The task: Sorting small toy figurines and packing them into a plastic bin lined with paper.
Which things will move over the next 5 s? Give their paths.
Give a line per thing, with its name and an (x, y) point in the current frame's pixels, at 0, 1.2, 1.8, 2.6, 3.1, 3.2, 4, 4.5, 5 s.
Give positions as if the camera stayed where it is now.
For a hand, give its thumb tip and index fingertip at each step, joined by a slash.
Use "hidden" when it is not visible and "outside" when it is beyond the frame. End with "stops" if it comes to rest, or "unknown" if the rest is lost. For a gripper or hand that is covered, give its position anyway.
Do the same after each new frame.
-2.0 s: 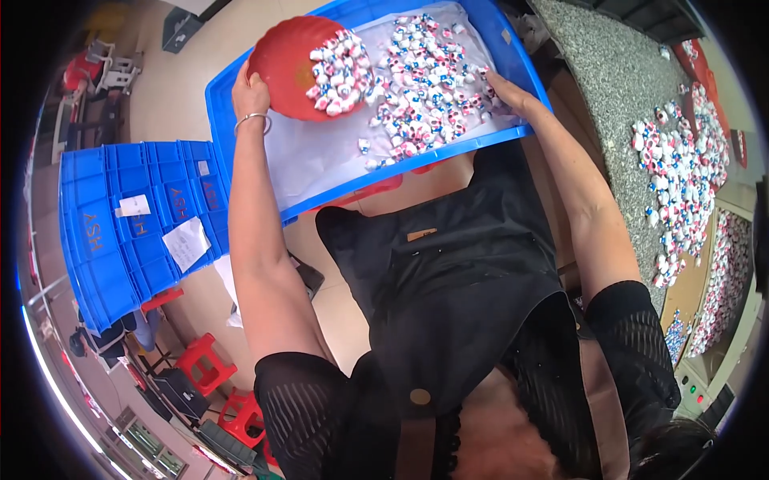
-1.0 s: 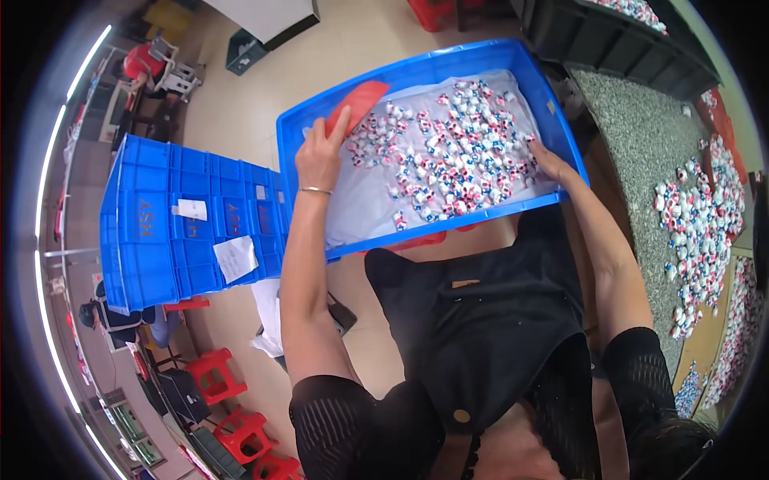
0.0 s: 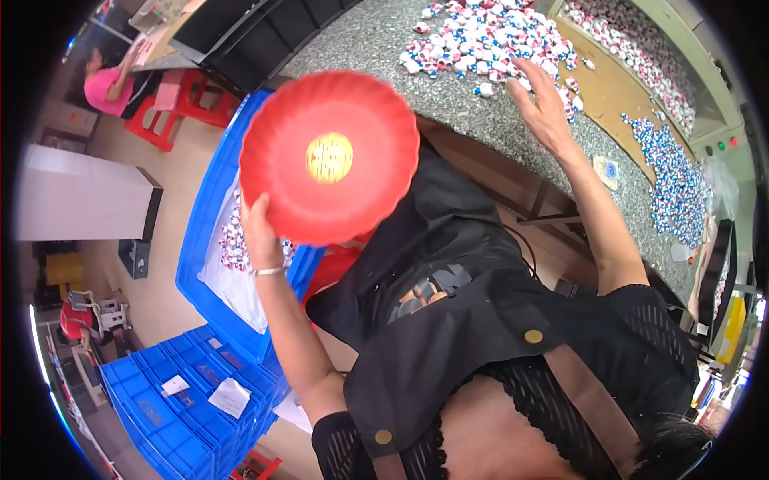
red scalloped plastic bowl: (329, 157) (386, 143) (377, 139) (363, 132) (370, 140) (370, 139) (390, 147) (398, 150) (411, 148)
batch of small cat figurines: (493, 50) (493, 50) (493, 50) (493, 50) (493, 50) (493, 50) (482, 58) (476, 67) (465, 72)
left hand: (265, 193)/(258, 172) (355, 142)/(345, 133) (344, 136)/(331, 129) (330, 135)/(321, 131) (333, 139)/(326, 135) (332, 140)/(323, 135) (358, 138)/(349, 132) (364, 145)/(356, 136) (375, 144)/(366, 135)
right hand: (507, 80)/(509, 55) (403, 93)/(405, 66) (367, 93)/(365, 85) (357, 66)/(350, 60) (406, 21)/(409, 15) (399, 45)/(398, 40) (484, 79)/(497, 65) (568, 43)/(578, 42) (499, 58)/(507, 60)

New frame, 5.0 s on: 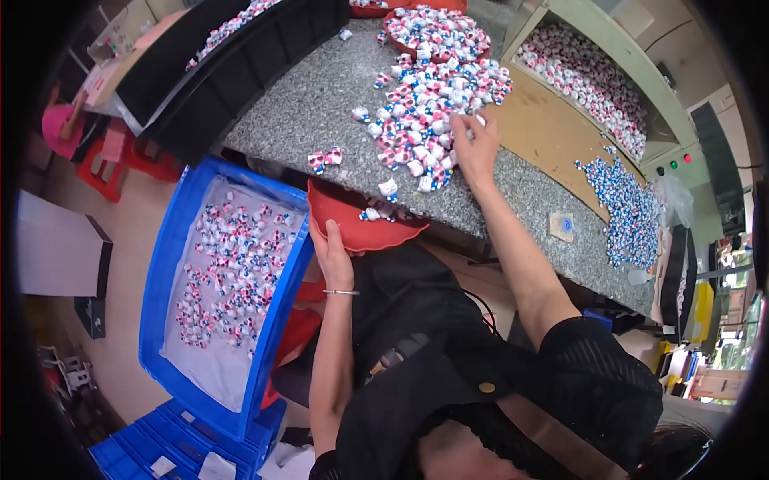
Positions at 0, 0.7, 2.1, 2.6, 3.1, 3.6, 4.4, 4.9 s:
red scalloped plastic bowl: (364, 221) (347, 223) (343, 217) (339, 217) (338, 216) (343, 220) (335, 238) (273, 250)
batch of small cat figurines: (418, 134) (354, 171) (353, 198) (340, 215) (337, 214) (341, 219) (336, 239) (278, 245)
left hand: (327, 221)/(316, 208) (319, 224)/(312, 207) (301, 225)/(297, 209) (299, 228)/(293, 213) (297, 223)/(290, 207) (300, 230)/(296, 214) (290, 271)/(286, 254) (224, 299)/(221, 275)
right hand: (455, 119)/(463, 119) (350, 191)/(355, 177) (380, 142)/(382, 128) (352, 119)/(356, 101) (324, 150)/(323, 141) (417, 130)/(423, 108) (351, 216)/(339, 210) (380, 89)/(369, 82)

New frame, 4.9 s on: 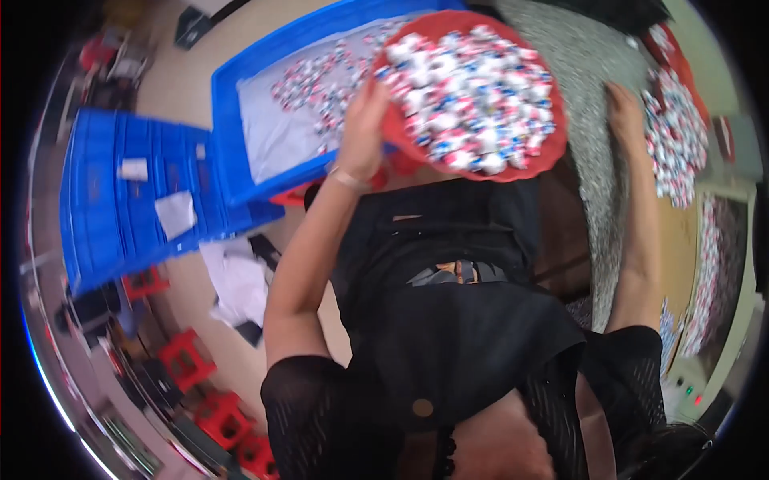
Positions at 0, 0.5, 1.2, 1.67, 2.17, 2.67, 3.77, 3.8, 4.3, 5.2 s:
red scalloped plastic bowl: (469, 96) (524, 84) (240, 155) (211, 146) (269, 123) (594, 77) (588, 65) stops
batch of small cat figurines: (469, 98) (530, 84) (243, 155) (237, 129) (297, 100) (598, 85) (605, 84) stops
left hand: (380, 85)/(390, 69) (477, 71)/(477, 51) (195, 173)/(190, 155) (173, 170)/(170, 153) (222, 150)/(222, 135) (545, 35)/(547, 29) (422, 43)/(421, 35) (420, 39)/(420, 32) (420, 27)/(416, 18) (413, 48)/(412, 42)
right hand: (608, 95)/(606, 81) (614, 113)/(613, 100) (623, 114)/(622, 103) (624, 116)/(623, 104) (627, 117)/(623, 106) (566, 191)/(563, 174) (464, 87)/(470, 70) (463, 87)/(469, 69) (423, 60)/(431, 46) (435, 76)/(435, 59)

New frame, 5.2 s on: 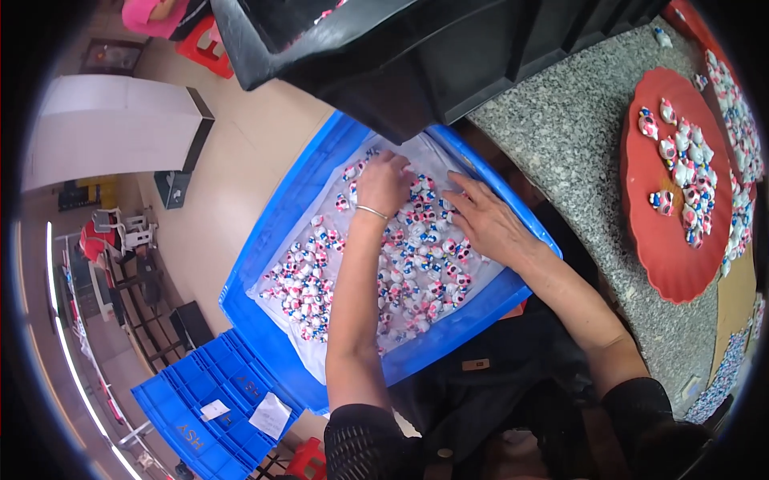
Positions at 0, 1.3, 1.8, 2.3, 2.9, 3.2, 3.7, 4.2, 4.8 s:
small white, pink and blue figurine: hidden hidden hidden hidden hidden hidden hidden (423, 183) (426, 152)
left hand: (409, 170)/(403, 160) (405, 131)/(404, 129) (401, 132)/(392, 129) (408, 162)/(408, 145) (419, 141)/(417, 137) (430, 150)/(425, 142) (418, 163)/(407, 151) (413, 189)/(409, 177) (431, 155)/(426, 144)
right hand: (458, 219)/(447, 195) (459, 225)/(450, 205) (458, 224)/(449, 203) (457, 224)/(449, 204) (459, 228)/(449, 206) (459, 228)/(449, 206) (460, 225)/(449, 205) (461, 233)/(448, 212) (467, 249)/(458, 228)

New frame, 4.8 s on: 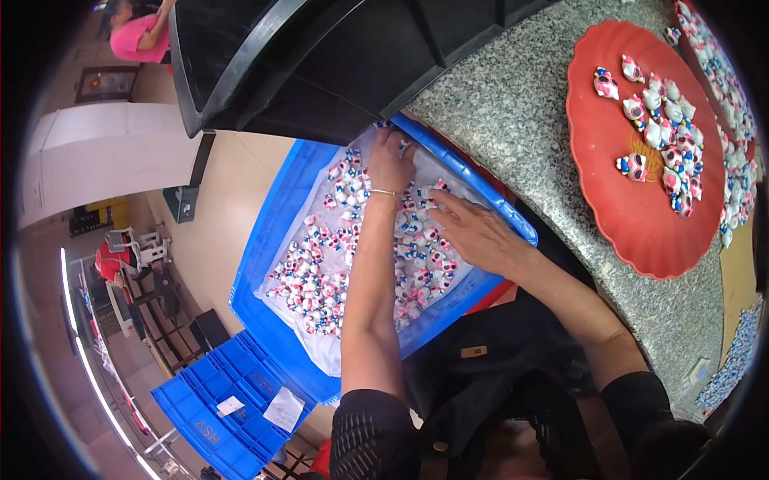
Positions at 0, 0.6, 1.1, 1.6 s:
small white, pink and blue figurine: hidden (396, 164) (416, 156) (421, 150)
left hand: (410, 146)/(404, 136) (407, 171)/(398, 159) (422, 161)/(406, 147) (420, 191)/(411, 176)
right hand: (447, 234)/(436, 213) (446, 229)/(438, 208) (452, 234)/(441, 213) (484, 268)/(472, 251)

